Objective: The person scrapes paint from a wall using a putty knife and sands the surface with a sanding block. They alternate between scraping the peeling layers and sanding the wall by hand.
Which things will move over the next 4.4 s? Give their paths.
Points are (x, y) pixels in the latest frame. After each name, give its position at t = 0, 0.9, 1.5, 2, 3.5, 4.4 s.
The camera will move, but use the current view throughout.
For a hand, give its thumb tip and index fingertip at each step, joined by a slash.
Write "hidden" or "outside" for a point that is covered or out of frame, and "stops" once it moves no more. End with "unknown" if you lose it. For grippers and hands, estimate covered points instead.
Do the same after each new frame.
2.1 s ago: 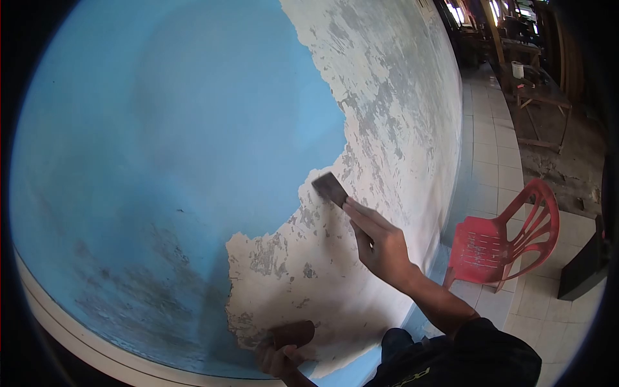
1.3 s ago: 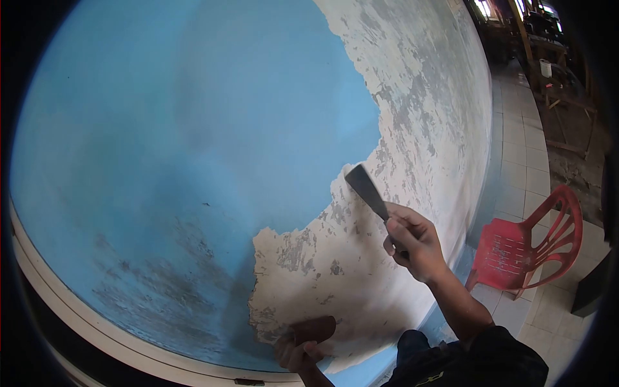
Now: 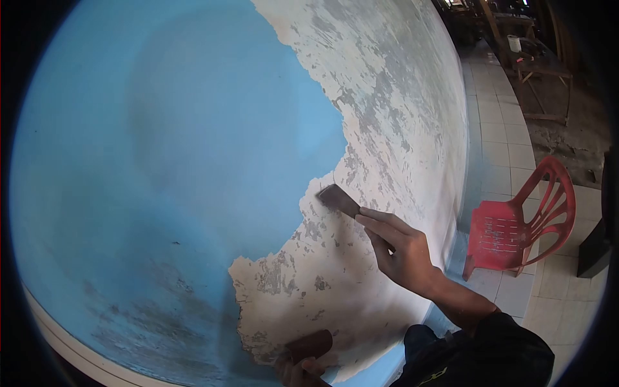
right hand: (374, 229)/(361, 212) (371, 226)/(356, 208) (370, 232)/(354, 214) (368, 231)/(353, 214) (361, 243)/(354, 223) (367, 237)/(354, 214)

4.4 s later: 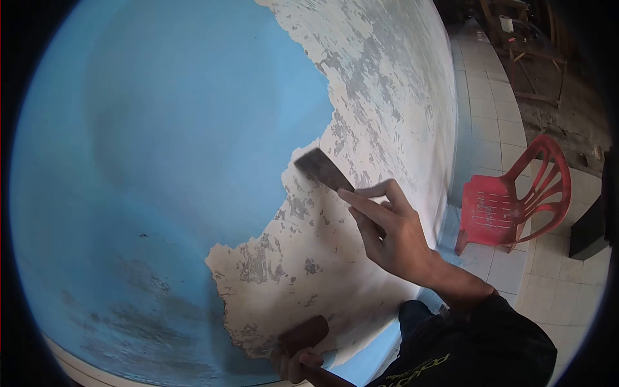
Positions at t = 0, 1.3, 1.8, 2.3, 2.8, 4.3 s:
metal putty knife: (339, 186) (336, 179) (342, 185) (341, 178) (336, 177) (349, 166)
right hand: (361, 213)/(345, 187) (361, 207)/(345, 186) (365, 204)/(351, 185) (364, 204)/(350, 185) (360, 204)/(348, 185) (369, 191)/(360, 175)

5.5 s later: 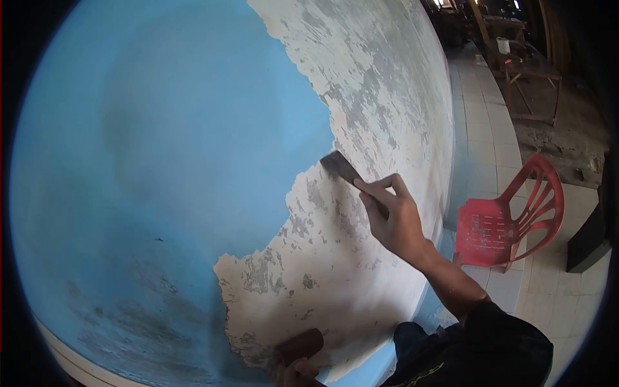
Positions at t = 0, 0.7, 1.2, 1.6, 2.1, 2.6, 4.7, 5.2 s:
metal putty knife: (353, 180) (352, 158) (358, 181) (358, 170) stops
right hand: (368, 200)/(360, 183) (365, 182)/(362, 171) (371, 196)/(367, 186) (372, 188)/(367, 177) (371, 186)/(366, 175) (375, 187)/(369, 176) (375, 183)/(369, 172) (374, 190)/(367, 174)

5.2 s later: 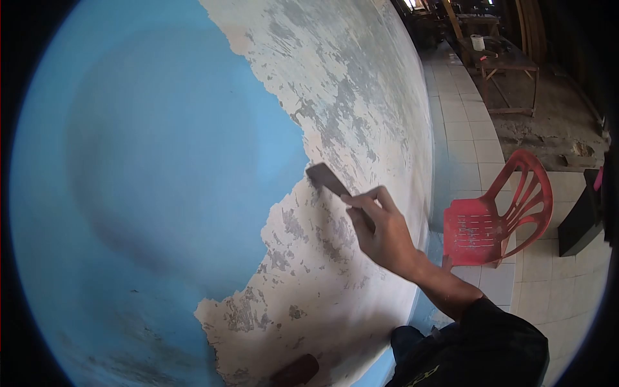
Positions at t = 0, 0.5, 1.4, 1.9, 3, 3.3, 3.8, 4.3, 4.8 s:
metal putty knife: (339, 191) (330, 186) (329, 205) (324, 206) (383, 355) (389, 377) outside outside (427, 268)
reddish-brown sanding block: hidden (295, 373) (295, 373) (295, 372) (356, 361) (347, 370) outside outside outside
right hand: (356, 214)/(347, 198) (350, 218)/(339, 197) (349, 231)/(338, 214) (348, 235)/(336, 219) (401, 358)/(392, 354) (408, 383)/(402, 379) outside outside/(434, 386) (439, 282)/(430, 270)

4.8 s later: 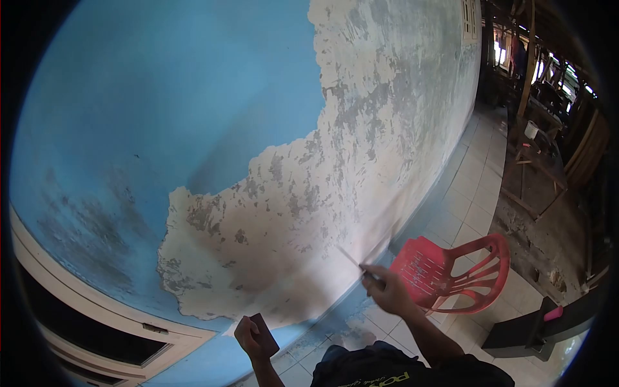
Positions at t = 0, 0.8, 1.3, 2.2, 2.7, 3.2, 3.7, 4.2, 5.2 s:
metal putty knife: (360, 266) (295, 187) (304, 170) (301, 178) (305, 171) (312, 172) (310, 178) (316, 170) (317, 164)
reddish-brown sanding block: (262, 335) (231, 323) (243, 319) (245, 316) stops
left hand: (244, 318)/(253, 333) (220, 311)/(225, 317) (232, 314)/(240, 316) stops
right hand: (363, 283)/(361, 270) (303, 210)/(300, 192) (307, 202)/(305, 186) (308, 203)/(304, 187) (311, 195)/(309, 183) (317, 194)/(316, 184) (318, 195)/(317, 185) (319, 191)/(320, 183) (322, 186)/(322, 174)

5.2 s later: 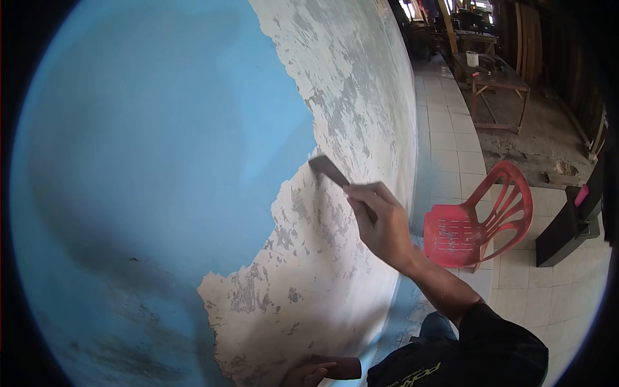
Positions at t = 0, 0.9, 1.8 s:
right hand: (355, 198)/(349, 186) (354, 195)/(350, 184) (351, 185)/(345, 173)

